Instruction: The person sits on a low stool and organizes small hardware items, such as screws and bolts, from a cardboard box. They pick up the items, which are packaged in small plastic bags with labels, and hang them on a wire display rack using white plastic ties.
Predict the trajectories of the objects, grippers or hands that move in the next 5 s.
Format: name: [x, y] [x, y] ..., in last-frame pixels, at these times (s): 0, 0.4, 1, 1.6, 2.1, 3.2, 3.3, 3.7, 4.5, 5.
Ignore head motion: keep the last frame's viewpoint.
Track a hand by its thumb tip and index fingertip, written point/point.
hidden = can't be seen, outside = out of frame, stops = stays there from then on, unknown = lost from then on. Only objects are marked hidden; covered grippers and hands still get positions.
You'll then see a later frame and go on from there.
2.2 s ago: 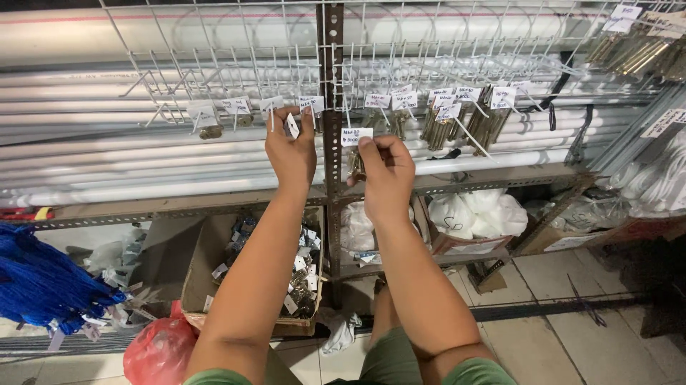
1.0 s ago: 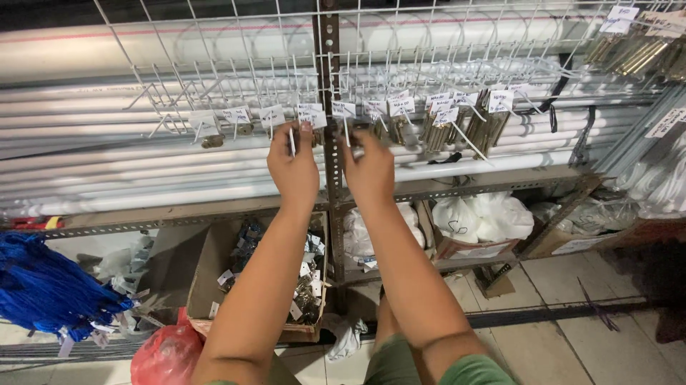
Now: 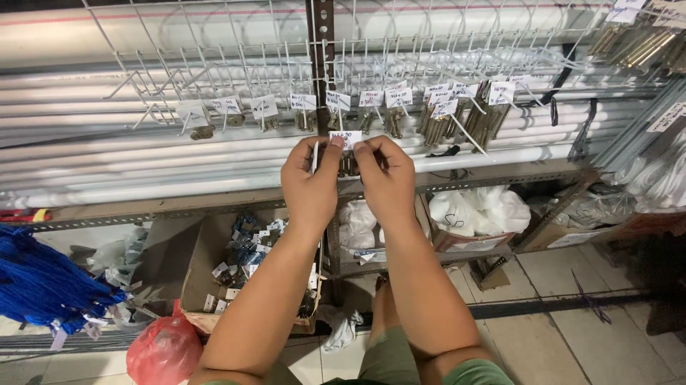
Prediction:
labeled bag of brass bolts: [345, 152] [343, 141] [338, 109] [338, 109] [338, 109] [338, 109] [338, 109] [338, 109] hidden hidden
labeled bag of short bolts: [303, 110] [303, 110] [303, 110] [304, 112] [330, 163] [346, 153] [345, 153] [340, 133] [337, 120] [337, 120]
small hardware bag with white label: [314, 157] [313, 148] [291, 130] [288, 128] [303, 177] [318, 162] [318, 163] [316, 147] [288, 275] [272, 295]
left hand: [332, 140]/[337, 145] [325, 130]/[330, 132] [301, 111]/[286, 101] [297, 112]/[299, 115] [319, 157]/[324, 162] [327, 142]/[337, 151] [327, 141]/[337, 152] [328, 130]/[329, 134] [290, 282]/[276, 259] [276, 307]/[268, 293]
right hand: [364, 145]/[355, 161] [359, 132]/[353, 144] [345, 134]/[350, 158] [343, 155]/[341, 172] [350, 163]/[344, 163] [360, 144]/[355, 156] [360, 148]/[356, 158] [358, 126]/[353, 138] [298, 276]/[303, 273] [283, 287]/[284, 285]

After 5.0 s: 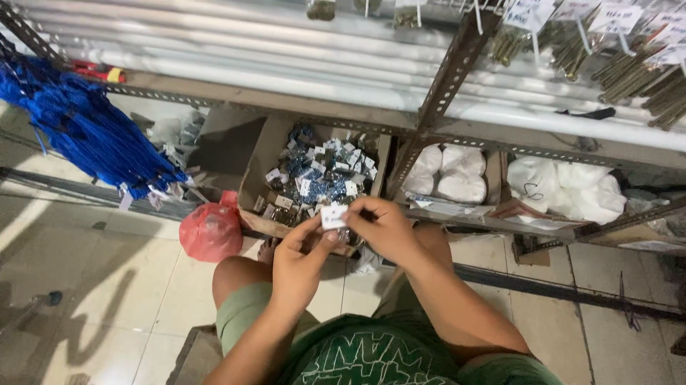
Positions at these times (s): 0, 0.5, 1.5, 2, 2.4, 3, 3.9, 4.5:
small hardware bag with white label: [334, 222] [285, 243] [366, 123] [402, 59] [352, 105] [343, 125] [324, 73] [405, 47]
labeled bag of small brass nuts: [407, 11] outside [469, 66] [460, 36] [447, 4] [456, 5] stops
left hand: [338, 237]/[329, 219] [280, 246]/[282, 237] [403, 113]/[386, 100] [435, 36]/[421, 30] [344, 103]/[364, 68] [311, 137]/[317, 120] [318, 71]/[322, 72] [395, 46]/[400, 47]
right hand: [347, 217]/[348, 216] [395, 24]/[404, 11] [484, 49]/[477, 61] [467, 20]/[464, 34] [441, 14]/[457, 19] [352, 119]/[354, 124] [371, 21]/[378, 14] [428, 45]/[418, 54]

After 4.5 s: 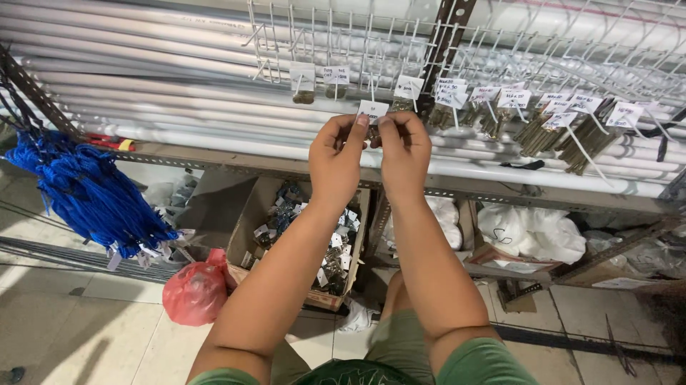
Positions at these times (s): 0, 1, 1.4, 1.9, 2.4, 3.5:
small hardware bag with white label: [371, 121] [372, 95] [372, 85] hidden hidden hidden
left hand: [361, 120]/[365, 121] [363, 95]/[363, 97] [335, 158]/[333, 157] [295, 253]/[294, 251] [281, 242]/[280, 239] [282, 245]/[282, 242]
right hand: [386, 119]/[379, 126] [384, 100]/[380, 109] [362, 160]/[364, 157] [341, 270]/[341, 262] [325, 256]/[328, 252] [319, 259]/[319, 254]

